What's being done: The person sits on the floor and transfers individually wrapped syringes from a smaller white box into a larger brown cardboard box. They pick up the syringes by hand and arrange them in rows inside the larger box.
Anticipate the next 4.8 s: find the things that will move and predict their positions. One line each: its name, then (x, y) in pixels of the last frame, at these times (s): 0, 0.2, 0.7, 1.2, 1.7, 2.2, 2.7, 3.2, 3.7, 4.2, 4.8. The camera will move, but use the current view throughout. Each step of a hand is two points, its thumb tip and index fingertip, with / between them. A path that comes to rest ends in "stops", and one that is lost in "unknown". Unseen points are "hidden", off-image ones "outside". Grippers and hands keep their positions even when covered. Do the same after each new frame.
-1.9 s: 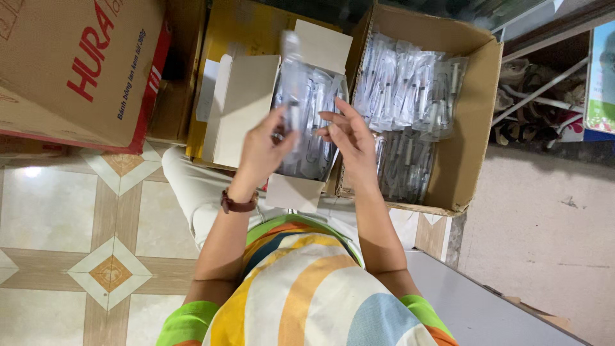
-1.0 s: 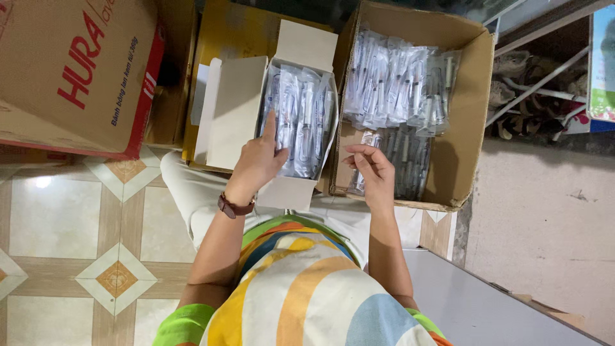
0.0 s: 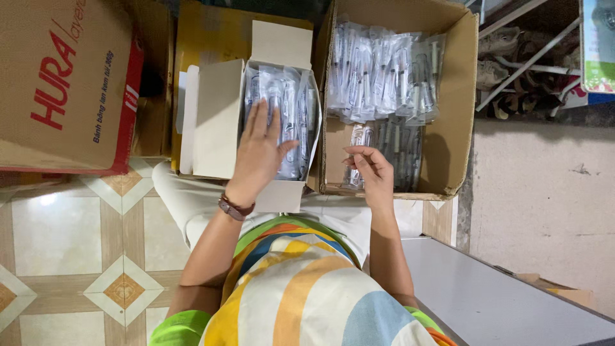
wrapped syringe: (357, 154) (357, 154) (357, 154) (356, 154) (356, 153) (392, 144) (372, 141) (246, 78) (253, 112) (252, 109) hidden
left hand: (295, 143)/(276, 108) (304, 149)/(285, 114) (288, 138)/(291, 107) (341, 160)/(351, 145) (340, 154)/(349, 141) (342, 158)/(347, 143) (337, 171)/(336, 151) (248, 113)/(233, 84) (250, 142)/(244, 111) (256, 127)/(244, 111) (289, 132)/(273, 99)
right hand: (357, 156)/(350, 151) (358, 155)/(351, 151) (404, 146)/(400, 140) (355, 153)/(361, 150) (348, 153)/(356, 156) (375, 157)/(383, 147) (352, 160)/(357, 154) (345, 162)/(344, 158) (346, 162)/(344, 159) (347, 163)/(346, 159) (382, 144)/(380, 141)

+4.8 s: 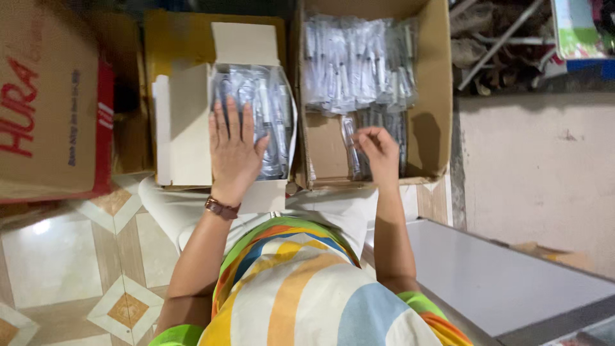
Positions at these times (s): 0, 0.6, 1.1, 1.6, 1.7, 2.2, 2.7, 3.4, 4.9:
wrapped syringe: (309, 159) (309, 159) (312, 153) (313, 146) (313, 145) (313, 135) (319, 122) (282, 124) (210, 126)
left hand: (267, 136)/(246, 105) (293, 146)/(288, 120) (300, 154)/(296, 130) (299, 152)/(295, 128) (299, 151)/(295, 128) (234, 131)/(232, 118) (209, 127)/(206, 116) (233, 144)/(226, 134) (208, 147)/(203, 141)
right hand: (362, 137)/(360, 134) (308, 156)/(317, 155) (301, 155)/(309, 148) (302, 149)/(304, 141) (300, 150)/(304, 138) (324, 144)/(319, 131) (333, 129)/(336, 107) (302, 129)/(302, 112) (225, 142)/(220, 134)

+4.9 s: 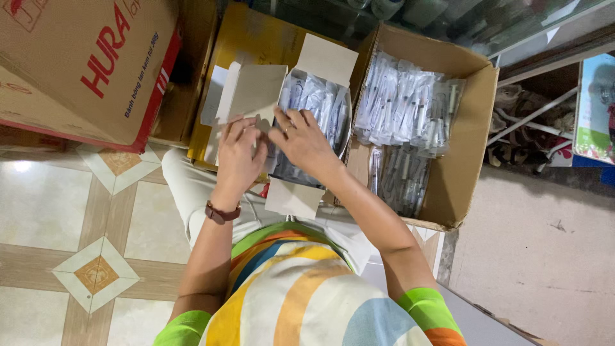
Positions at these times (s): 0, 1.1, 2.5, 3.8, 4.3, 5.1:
wrapped syringe: (375, 173) (375, 173) (370, 180) (438, 173) (389, 159) (304, 139)
left hand: (263, 141)/(262, 135) (267, 149)/(263, 145) (354, 189)/(361, 170) (288, 148)/(293, 121) (288, 146)/(289, 127) (287, 142)/(290, 122)
right hand: (281, 141)/(279, 133) (284, 188)/(285, 166) (369, 172)/(378, 175) (424, 171)/(423, 162) (377, 158)/(380, 143) (315, 162)/(301, 144)

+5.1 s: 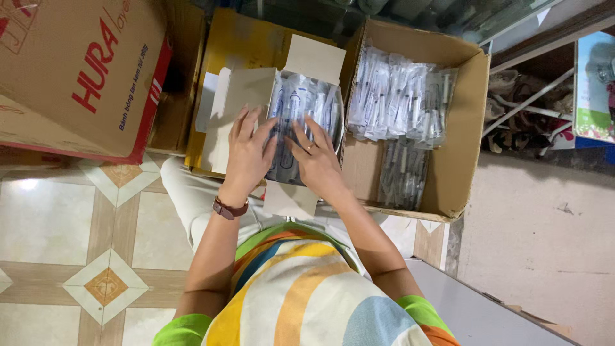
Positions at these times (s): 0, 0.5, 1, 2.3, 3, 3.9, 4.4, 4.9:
wrapped syringe: hidden hidden (400, 171) (407, 163) (342, 156) (295, 127) stops
left hand: (273, 139)/(274, 119) (287, 113)/(291, 89) (286, 117)/(291, 91) (346, 167)/(348, 151) (335, 181)/(332, 170) (282, 152)/(282, 130) (283, 142)/(277, 119) (301, 139)/(301, 113)
right hand: (303, 157)/(288, 140) (355, 157)/(348, 142) (414, 157)/(413, 147) (405, 170)/(407, 171) (346, 167)/(347, 165) (347, 173)/(341, 170) (348, 175)/(342, 171) (362, 170)/(356, 168)

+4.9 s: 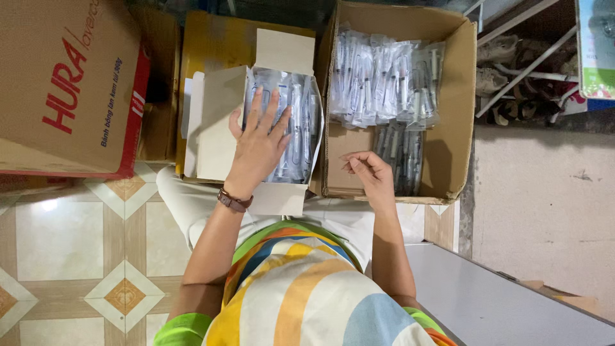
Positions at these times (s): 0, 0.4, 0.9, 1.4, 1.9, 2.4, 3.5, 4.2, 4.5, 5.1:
wrapped syringe: hidden (420, 159) (420, 159) (404, 158) (408, 150) (377, 148) (375, 140) (298, 125) (287, 125) (286, 122)
left hand: (287, 134)/(284, 109) (290, 129)/(284, 104) (299, 131)/(290, 97) (299, 130)/(289, 97) (299, 128)/(292, 102) (255, 121)/(257, 106) (254, 128)/(254, 112) (276, 139)/(276, 122) (290, 159)/(286, 128) (291, 148)/(284, 117)
right hand: (353, 160)/(348, 159) (375, 156)/(369, 155) (420, 146)/(428, 146) (403, 157)/(407, 157) (403, 152)/(404, 153) (376, 152)/(374, 145) (374, 143)/(375, 133) (306, 127)/(311, 105) (300, 135)/(303, 112) (352, 152)/(349, 143)

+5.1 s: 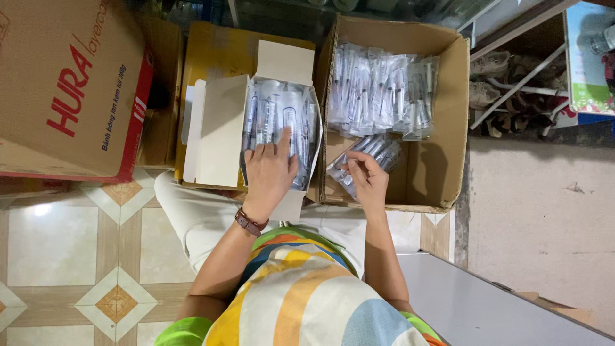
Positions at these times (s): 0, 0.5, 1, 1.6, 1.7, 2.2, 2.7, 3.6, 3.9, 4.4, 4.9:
wrapped syringe: (381, 165) (381, 165) (381, 165) (379, 168) (378, 168) (392, 154) (338, 151) (296, 123) (297, 124) (298, 132) (298, 132)
left hand: (293, 158)/(287, 128) (303, 159)/(307, 136) (303, 161)/(305, 142) (310, 158)/(315, 139) (319, 159)/(326, 142) (347, 174)/(353, 162) (333, 176)/(330, 151) (302, 139)/(290, 113) (295, 141)/(291, 119) (323, 149)/(308, 110) (318, 145)/(304, 112)
right hand: (352, 162)/(349, 154) (350, 164)/(348, 156) (401, 147)/(399, 142) (375, 164)/(386, 170) (375, 164)/(383, 168) (388, 155)/(387, 152) (346, 157)/(347, 154) (310, 175)/(310, 152) (311, 175)/(311, 154) (365, 157)/(368, 142) (383, 154)/(389, 153)

